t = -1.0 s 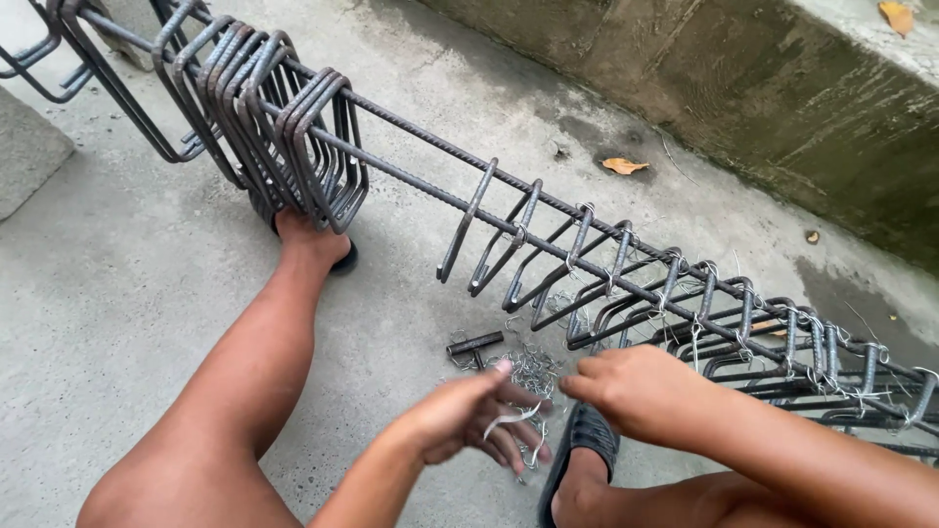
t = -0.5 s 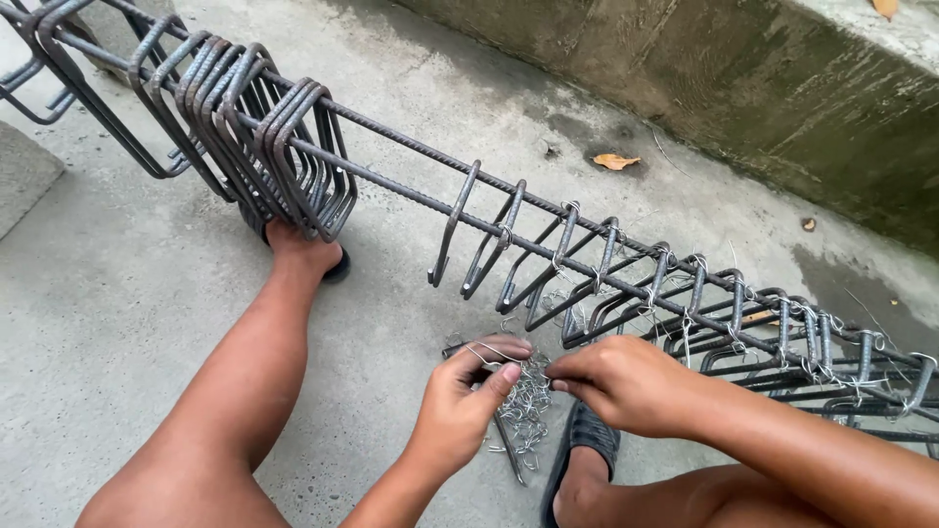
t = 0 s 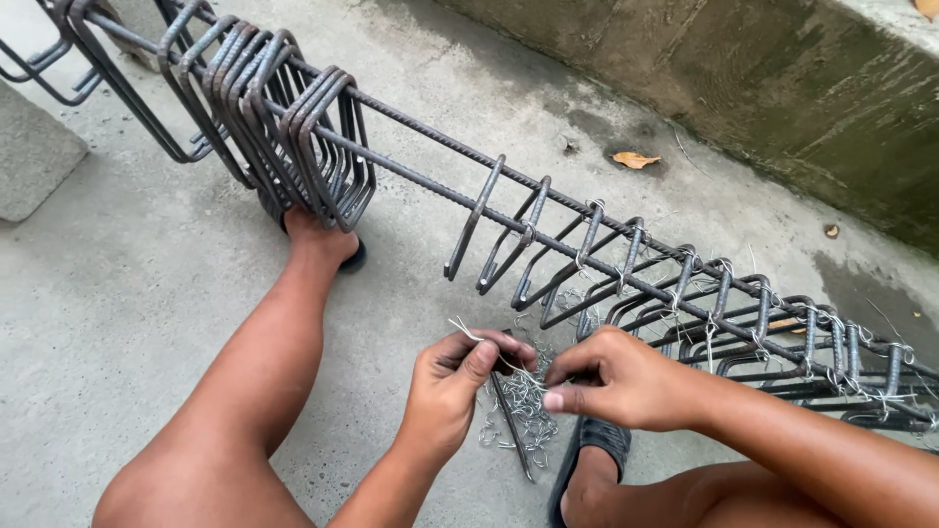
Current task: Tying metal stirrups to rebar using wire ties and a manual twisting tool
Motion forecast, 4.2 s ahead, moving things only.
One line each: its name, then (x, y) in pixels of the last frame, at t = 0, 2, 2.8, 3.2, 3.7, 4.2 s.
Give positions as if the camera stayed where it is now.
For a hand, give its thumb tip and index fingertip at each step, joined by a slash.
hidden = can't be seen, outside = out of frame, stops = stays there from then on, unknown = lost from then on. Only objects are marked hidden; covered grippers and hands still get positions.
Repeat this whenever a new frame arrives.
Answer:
thin silver wire tie: (506, 361) (487, 343) (499, 387) (516, 365) (516, 353) (537, 351)
left hand: (309, 197)/(317, 181) (318, 200)/(337, 187) (339, 219)/(334, 217) (330, 219)/(340, 217) (324, 207)/(341, 201) (310, 204)/(319, 182)
right hand: (555, 397)/(556, 408) (557, 371)/(558, 375) (552, 425)/(553, 429) (563, 381)/(553, 391) (550, 376)/(537, 355) (552, 350)/(550, 356)

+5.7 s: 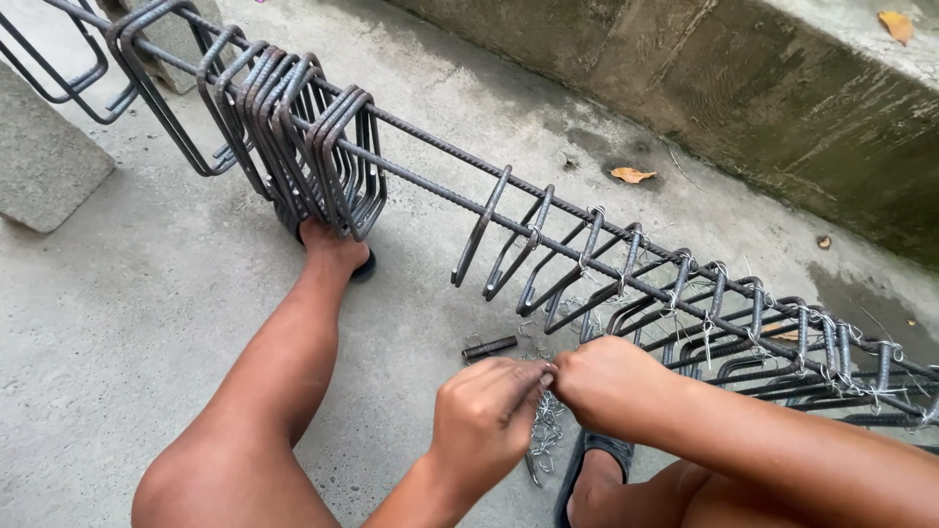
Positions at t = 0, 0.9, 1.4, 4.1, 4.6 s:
T-handled metal hook twisting tool: (491, 349) (491, 349) (491, 349) (594, 391) (632, 217)
left hand: (325, 211)/(335, 187) (322, 205)/(332, 188) (323, 210)/(331, 181) (354, 230)/(354, 232) (363, 236)/(349, 233)
right hand: (572, 389)/(577, 388) (747, 339)/(735, 330) (777, 340)/(766, 341) (686, 390)/(681, 392) (693, 226)/(677, 193)

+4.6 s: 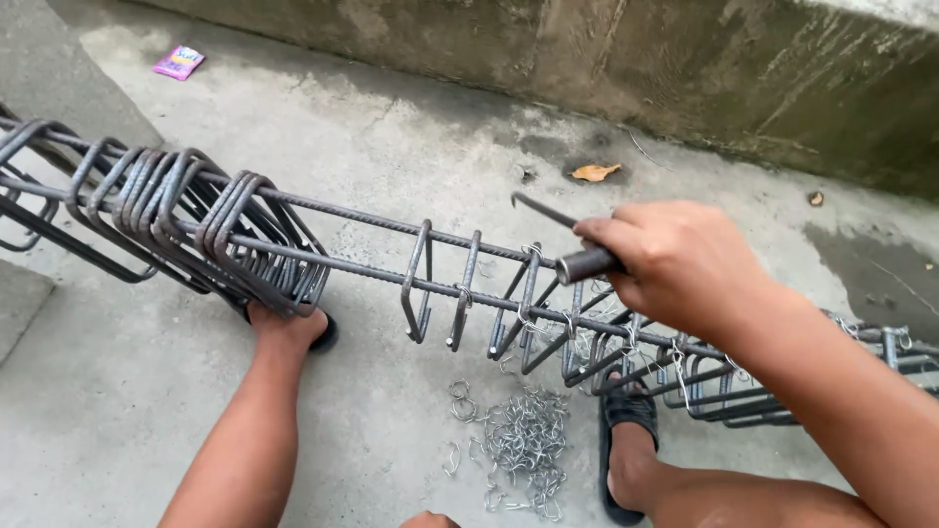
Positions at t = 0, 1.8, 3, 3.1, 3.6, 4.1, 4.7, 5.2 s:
T-handled metal hook twisting tool: (575, 235) (525, 248) (576, 272) (564, 257) (520, 251) (519, 284) (541, 256) (526, 289)
left hand: (309, 304)/(297, 301) (269, 299)/(276, 274) (271, 289)/(277, 267) (273, 287)/(276, 268) (284, 288)/(303, 271) (271, 290)/(275, 271) (274, 289)/(279, 270) (275, 292)/(283, 269)
right hand: (614, 257)/(587, 225) (545, 269)/(534, 250) (602, 303)/(585, 280) (592, 290)/(583, 270) (537, 283)/(527, 261) (545, 318)/(527, 294) (559, 281)/(554, 270) (543, 285)/(540, 279)

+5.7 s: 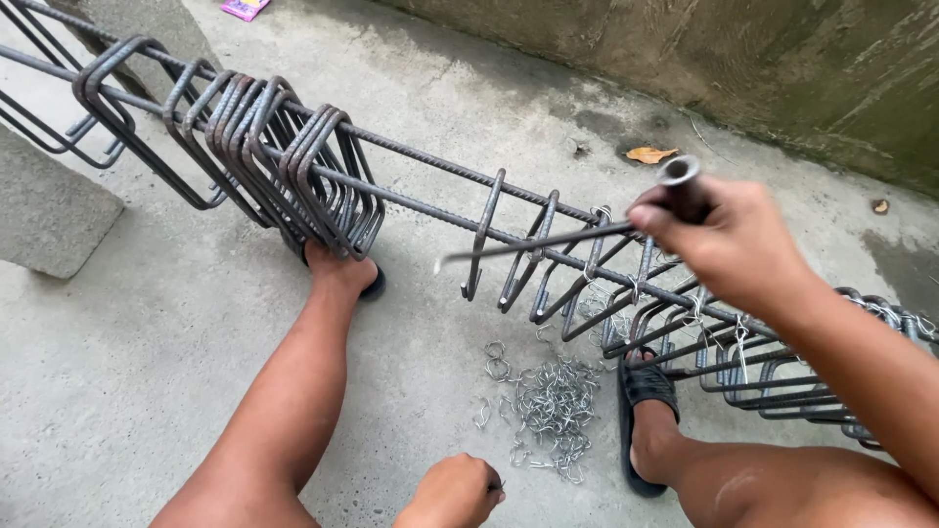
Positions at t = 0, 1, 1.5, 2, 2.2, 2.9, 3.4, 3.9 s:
T-handled metal hook twisting tool: (609, 230) (678, 177) (676, 172) (621, 229) (662, 188) (589, 210) (595, 200) (612, 208)
left hand: (328, 234)/(334, 212) (325, 224)/(331, 206) (329, 222)/(340, 207) (357, 242)/(361, 241) (325, 226)/(332, 205) (330, 224)/(345, 204) (329, 228)/(333, 207) (327, 227)/(335, 205)
right hand: (640, 217)/(640, 218) (715, 176)/(711, 183) (711, 170)/(708, 175) (653, 210)/(655, 215) (693, 186)/(691, 191) (639, 246)/(619, 218) (645, 236)/(624, 212) (647, 228)/(646, 219)

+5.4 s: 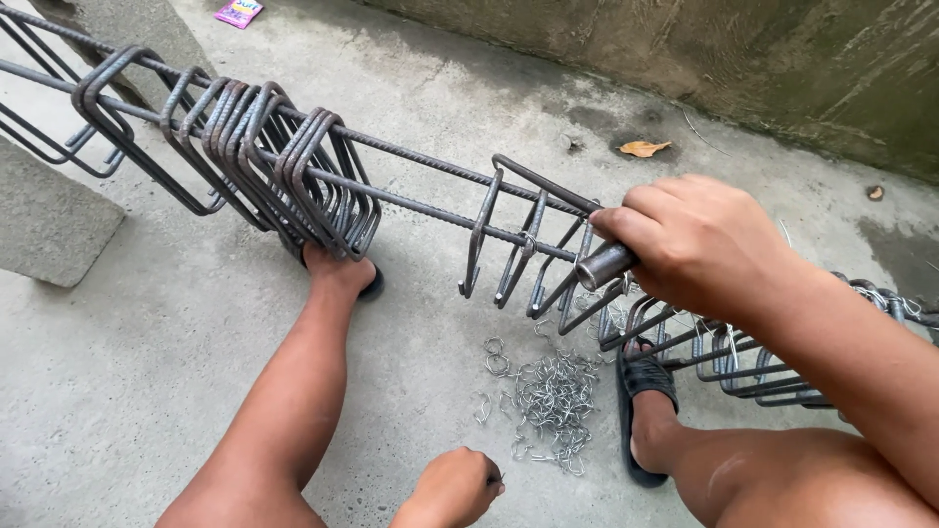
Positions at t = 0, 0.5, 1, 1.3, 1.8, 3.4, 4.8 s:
T-handled metal hook twisting tool: (584, 210) (584, 230) (576, 258) (614, 194) (566, 216) (646, 158) (629, 230)
right hand: (620, 229)/(610, 216) (619, 250)/(616, 236) (620, 277)/(614, 262) (646, 220)/(643, 198) (595, 234)/(590, 220) (694, 175)/(685, 146) (690, 243)/(668, 220)

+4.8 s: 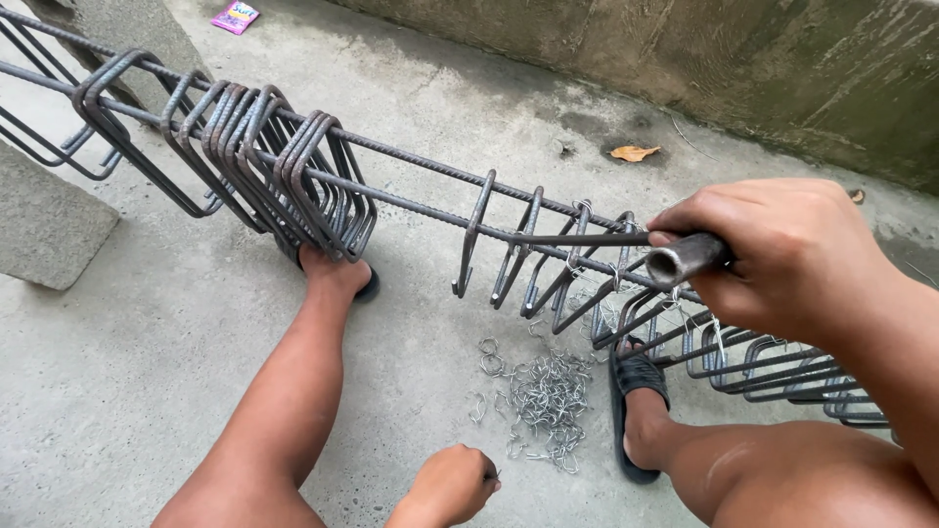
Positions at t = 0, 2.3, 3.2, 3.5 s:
T-handled metal hook twisting tool: (631, 239) (669, 249) (687, 236) (682, 278)
thin silver wire tie: hidden (590, 518) (469, 362) (444, 236)
left hand: (320, 241)/(327, 220) (568, 525)/(574, 486) (436, 390)/(453, 361) (440, 248)/(453, 236)
right hand: (691, 252)/(669, 230) (700, 259)/(694, 247) (723, 250)/(729, 213) (719, 281)/(719, 259)

